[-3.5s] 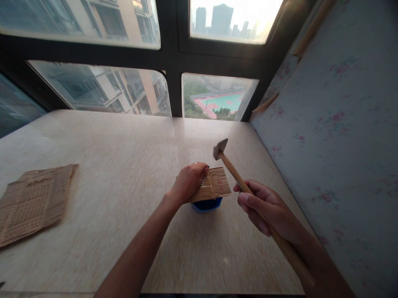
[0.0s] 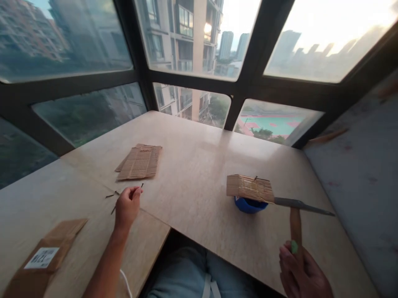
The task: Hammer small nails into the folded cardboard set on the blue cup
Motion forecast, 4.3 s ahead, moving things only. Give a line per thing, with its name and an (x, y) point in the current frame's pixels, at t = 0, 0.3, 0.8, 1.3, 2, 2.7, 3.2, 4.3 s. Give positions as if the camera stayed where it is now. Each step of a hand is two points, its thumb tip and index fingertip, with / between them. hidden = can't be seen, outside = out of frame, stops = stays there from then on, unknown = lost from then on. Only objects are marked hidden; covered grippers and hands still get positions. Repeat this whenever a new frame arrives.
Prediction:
wooden-handled hammer: hidden (300, 239) (301, 229) (299, 215) (293, 211) (292, 205) (292, 204) (295, 206)
small dark nail: (142, 186) (203, 168) (251, 169) (254, 174) (254, 175) stops
left hand: (141, 188)/(141, 189) (204, 173)/(202, 168) (256, 170)/(251, 170) (256, 173)/(256, 173) (255, 175)/(256, 176) (252, 175)/(256, 178) stops

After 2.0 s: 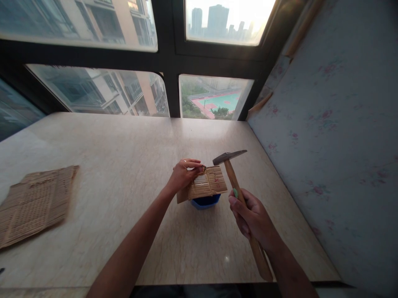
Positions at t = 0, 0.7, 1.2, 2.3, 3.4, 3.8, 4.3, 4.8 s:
wooden-handled hammer: (241, 201) (238, 197) (238, 195) (241, 197) (238, 198) (237, 197) (241, 194) (237, 189)
left hand: (203, 168)/(204, 168) (200, 169)/(205, 170) (201, 169)/(204, 172) (201, 170)/(206, 173) (202, 171)/(204, 176) (203, 172)/(205, 176) (202, 172)/(206, 173) (203, 171)/(205, 172)
right hand: (231, 197)/(232, 202) (229, 195)/(229, 201) (225, 193)/(229, 201) (228, 193)/(234, 204) (224, 195)/(231, 207) (224, 195)/(230, 205) (227, 188)/(233, 195) (223, 182)/(230, 183)

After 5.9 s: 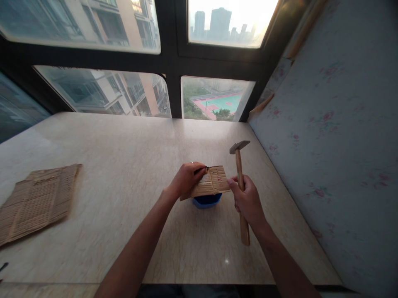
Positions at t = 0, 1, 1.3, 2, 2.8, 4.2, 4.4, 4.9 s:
wooden-handled hammer: (241, 190) (237, 198) (239, 199) (241, 196) (243, 192) (222, 166) (224, 166) (250, 191)
left hand: (206, 170)/(209, 173) (206, 170)/(206, 177) (206, 170)/(206, 176) (206, 170)/(209, 171) (206, 170)/(209, 170) (209, 171)/(210, 168) (207, 170)/(208, 165) (209, 171)/(211, 172)
right hand: (229, 178)/(233, 183) (226, 193)/(232, 207) (226, 193)/(232, 207) (228, 191)/(233, 202) (228, 186)/(232, 194) (212, 166)/(214, 165) (212, 165)/(216, 166) (235, 182)/(238, 196)

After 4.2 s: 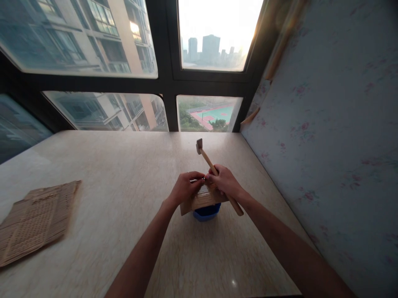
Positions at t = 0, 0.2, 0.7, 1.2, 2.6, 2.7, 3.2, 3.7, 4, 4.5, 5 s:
wooden-handled hammer: (217, 175) (219, 176) (242, 198) (245, 207) (241, 204) (241, 203) (243, 213) (238, 208) stops
right hand: (207, 176)/(210, 175) (207, 175)/(211, 175) (228, 190)/(232, 204) (232, 200)/(238, 215) (228, 193)/(235, 208) (229, 194)/(235, 207) (232, 200)/(234, 208) (229, 194)/(231, 201) stops

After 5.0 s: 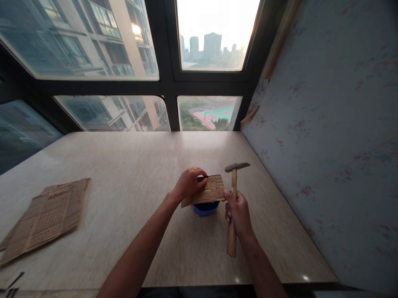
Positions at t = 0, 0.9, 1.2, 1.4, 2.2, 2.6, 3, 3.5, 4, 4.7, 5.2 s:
wooden-handled hammer: (234, 204) (233, 202) (242, 213) (250, 226) (250, 227) (250, 227) (252, 242) (254, 237) (253, 233) stops
small dark nail: hidden hidden hidden hidden outside outside (130, 207) (198, 173) (201, 174) stops
left hand: (206, 179)/(208, 179) (207, 179)/(208, 177) (191, 184)/(191, 175) (157, 197)/(156, 189) outside outside (130, 213)/(135, 203) (198, 173)/(198, 172) (202, 173)/(201, 173) (202, 176)/(203, 175) (202, 176)/(203, 176)
right hand: (225, 190)/(227, 197) (225, 190)/(227, 197) (234, 197)/(233, 208) (242, 212)/(241, 224) unknown

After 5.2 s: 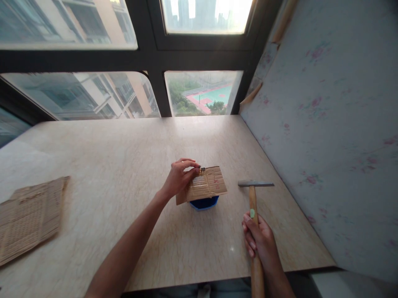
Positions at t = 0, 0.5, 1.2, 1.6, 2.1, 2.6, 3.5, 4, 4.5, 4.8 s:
wooden-handled hammer: (254, 225) (254, 226) (250, 204) (241, 200) (237, 200) (235, 203) (234, 203) (237, 202) (239, 201) (236, 206)
right hand: (246, 215)/(246, 217) (246, 215)/(246, 217) (244, 201)/(237, 206) (226, 192)/(235, 211) (222, 192)/(230, 209) (222, 196)/(231, 212) (221, 195)/(228, 209) (224, 196)/(230, 211) (226, 193)/(233, 209) (223, 198)/(230, 214)

